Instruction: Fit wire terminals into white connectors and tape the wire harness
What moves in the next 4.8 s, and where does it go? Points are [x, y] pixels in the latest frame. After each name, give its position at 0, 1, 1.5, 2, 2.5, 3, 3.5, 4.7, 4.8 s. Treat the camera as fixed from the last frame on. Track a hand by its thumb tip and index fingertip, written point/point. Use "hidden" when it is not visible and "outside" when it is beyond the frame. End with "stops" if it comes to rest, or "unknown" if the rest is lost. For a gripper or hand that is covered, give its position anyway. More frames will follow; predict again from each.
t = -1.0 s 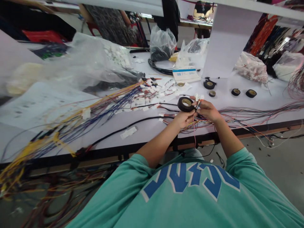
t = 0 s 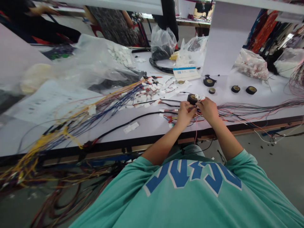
black tape roll: [192, 99] [196, 110] [191, 114] [186, 118] [188, 119] [195, 115] [189, 118] [190, 108] [193, 108]
multicolored wire harness: [196, 112] [193, 113] [192, 114] [193, 114] [193, 114] [190, 115] [194, 112] [195, 116] [195, 115]
left hand: [196, 108]/[190, 103] [192, 108]/[190, 111] [193, 112]/[189, 115] [192, 108]/[189, 107] [193, 109]/[191, 111] [191, 110]/[190, 113] [192, 107]/[193, 109] [195, 115]/[196, 116] [196, 114]/[196, 115]
right hand: [197, 103]/[196, 104] [192, 106]/[190, 104] [190, 110]/[187, 111] [193, 117]/[192, 114] [193, 117]/[191, 114] [193, 126]/[190, 119] [192, 110]/[190, 113] [195, 112]/[188, 109] [193, 111]/[188, 110]

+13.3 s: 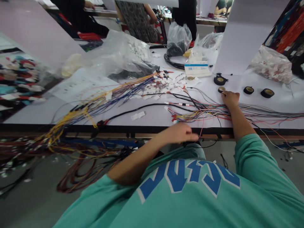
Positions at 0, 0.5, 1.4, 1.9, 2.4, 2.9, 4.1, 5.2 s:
black tape roll: hidden hidden hidden hidden [207, 84] [216, 86] [208, 91] [199, 102]
left hand: [195, 136]/[187, 139] [194, 150]/[195, 147] [154, 90]/[150, 95] [163, 78]/[163, 78] [206, 102]/[204, 91] [201, 101]/[201, 103] [201, 104]/[198, 104] [193, 98]/[194, 98]
right hand: [223, 94]/[222, 96] [224, 94]/[223, 94] [223, 95]/[222, 95] [223, 95]/[222, 97] [201, 89]/[203, 82] [207, 90]/[209, 79] [205, 92]/[207, 86] [196, 98]/[197, 89]

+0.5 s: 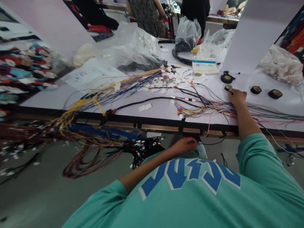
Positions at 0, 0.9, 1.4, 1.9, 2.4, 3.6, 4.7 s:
black tape roll: hidden hidden hidden [215, 80] [224, 83] [216, 88] [206, 98]
multicolored wire harness: [207, 108] [205, 106] [204, 106] [206, 107] [207, 107] [205, 107] [202, 105]
left hand: [197, 146]/[198, 143] [163, 83]/[158, 88] [171, 73]/[171, 72] [213, 98]/[212, 88] [208, 97]/[208, 99] [208, 100]/[205, 100] [200, 94]/[201, 94]
right hand: [230, 93]/[228, 93] [229, 93]/[228, 94] [229, 94]/[228, 95] [210, 84]/[212, 78] [215, 86]/[218, 76] [212, 89]/[214, 83] [203, 94]/[205, 85]

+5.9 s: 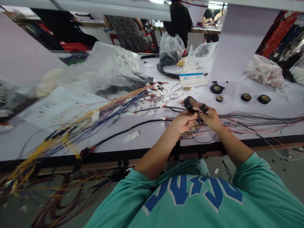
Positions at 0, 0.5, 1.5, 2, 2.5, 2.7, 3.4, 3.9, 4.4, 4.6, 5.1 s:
black tape roll: [191, 104] [202, 122] [189, 106] [196, 115] [192, 101] [191, 104] [194, 104] [191, 105] [201, 117] [199, 115] [196, 115]
multicolored wire harness: [199, 118] [199, 117] [198, 118] [201, 117] [200, 115] [200, 115] [200, 116] [202, 116] [203, 116] [196, 115] [188, 118]
left hand: [202, 115]/[195, 115] [199, 115]/[196, 114] [198, 106]/[195, 111] [199, 111]/[196, 112] [200, 104]/[198, 104] [199, 108]/[196, 107] [199, 110]/[197, 113] [201, 108]/[195, 108] [200, 107]/[199, 110] [195, 103]/[193, 108] [186, 110]/[185, 120]
right hand: [196, 112]/[191, 113] [199, 111]/[199, 111] [197, 107]/[199, 110] [198, 105]/[203, 108] [200, 106]/[204, 109] [200, 104]/[203, 108] [197, 106]/[202, 106] [202, 103]/[206, 106] [196, 107]/[203, 108] [193, 110]/[197, 102] [192, 114]/[187, 113]

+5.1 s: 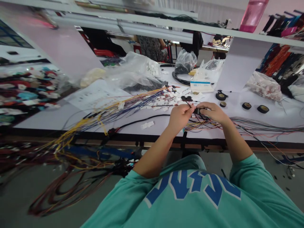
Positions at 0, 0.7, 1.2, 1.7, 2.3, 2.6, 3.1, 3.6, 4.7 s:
black tape roll: [201, 113] [194, 118] [199, 115] [191, 123] [193, 125] [195, 124] [190, 126] [195, 126] [196, 124]
multicolored wire harness: [195, 115] [193, 115] [196, 117] [193, 115] [189, 116] [192, 116] [196, 119] [193, 117] [200, 118]
left hand: [194, 107]/[192, 116] [195, 105]/[193, 109] [195, 111]/[195, 115] [190, 104]/[192, 105] [192, 111]/[187, 119] [194, 111]/[193, 116] [198, 114]/[198, 116] [194, 108]/[191, 114] [202, 115]/[201, 116]
right hand: [199, 111]/[194, 110] [192, 130]/[188, 135] [198, 116]/[195, 115] [194, 121]/[193, 119] [196, 122]/[189, 116] [196, 133]/[191, 133] [196, 118]/[192, 118] [196, 134]/[189, 138] [198, 118]/[200, 120]

